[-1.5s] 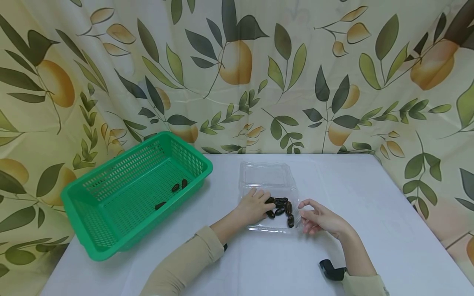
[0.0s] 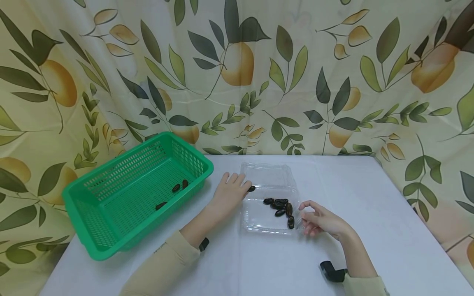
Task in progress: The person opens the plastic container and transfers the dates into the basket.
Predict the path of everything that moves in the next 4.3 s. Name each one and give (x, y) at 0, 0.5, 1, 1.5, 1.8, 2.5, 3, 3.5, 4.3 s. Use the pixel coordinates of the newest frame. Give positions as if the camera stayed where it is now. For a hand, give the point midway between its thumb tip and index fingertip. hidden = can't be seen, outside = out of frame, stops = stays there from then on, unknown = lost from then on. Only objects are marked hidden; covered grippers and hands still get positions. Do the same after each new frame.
dark brown date: (251, 189) (211, 178) (172, 178) (149, 187) (145, 190) (146, 200) (144, 210) stops
left hand: (256, 189) (215, 178) (177, 180) (155, 188) (150, 193) (150, 201) (154, 198) (169, 187) (241, 186)

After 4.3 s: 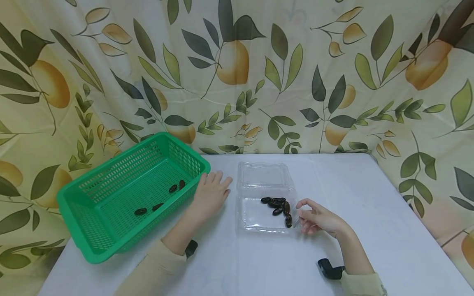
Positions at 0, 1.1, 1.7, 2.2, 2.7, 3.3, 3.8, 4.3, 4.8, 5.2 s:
dark brown date: (266, 200) (266, 200) (269, 200) (269, 199) (269, 200) (268, 198) (263, 190) (238, 180) (207, 172) (182, 174)
left hand: (238, 185) (273, 201) (274, 202) (272, 201) (275, 202) (274, 202) (267, 193) (242, 182) (211, 176) (186, 178)

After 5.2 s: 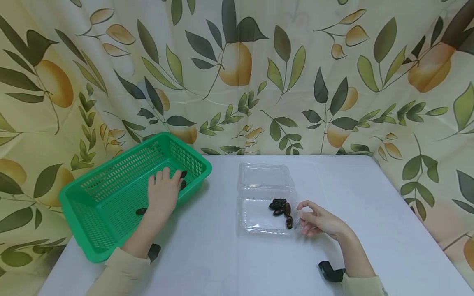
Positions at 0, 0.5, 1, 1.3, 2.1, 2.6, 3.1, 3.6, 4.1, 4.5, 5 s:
dark brown date: (184, 174) (162, 178) (153, 186) (151, 189) (155, 199) stops
left hand: (188, 179) (167, 182) (158, 189) (156, 190) (159, 188) (190, 184) (237, 196) (269, 202) (281, 203) stops

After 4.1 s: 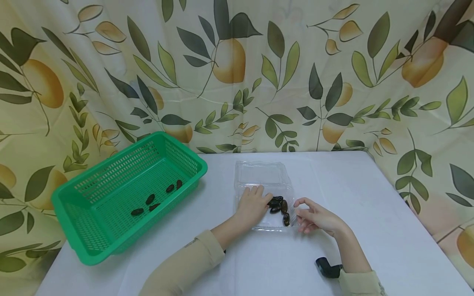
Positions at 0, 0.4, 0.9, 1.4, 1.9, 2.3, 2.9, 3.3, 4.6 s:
dark brown date: (273, 204) (274, 205) (274, 204) (274, 204) (275, 200) (270, 195) (242, 180) (212, 169) (138, 186)
left hand: (277, 200) (280, 203) (280, 203) (279, 204) (278, 200) (273, 196) (245, 183) (214, 172) (142, 189)

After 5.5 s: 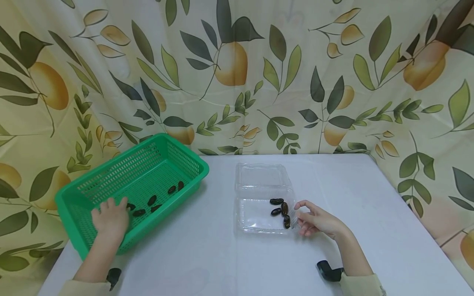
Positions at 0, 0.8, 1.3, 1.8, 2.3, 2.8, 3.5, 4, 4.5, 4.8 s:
dark brown date: (130, 206) (126, 213) (123, 217) stops
left hand: (136, 205) (145, 193) (182, 185) (229, 190) (260, 202) (280, 210) (285, 209) (284, 210) (283, 210) (282, 204)

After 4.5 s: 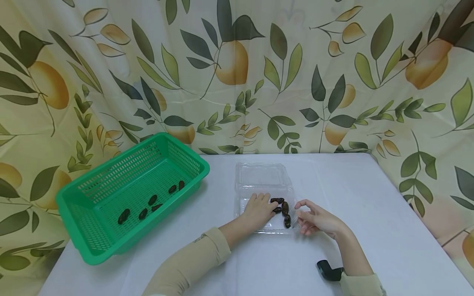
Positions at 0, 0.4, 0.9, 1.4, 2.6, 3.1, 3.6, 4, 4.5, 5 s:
dark brown date: (277, 210) (277, 203) (263, 187) (227, 172) (176, 169) (176, 173) (181, 172) stops
left hand: (284, 209) (283, 204) (269, 189) (233, 174) (181, 170) (180, 172) (184, 168) (201, 163) (236, 171) (267, 187)

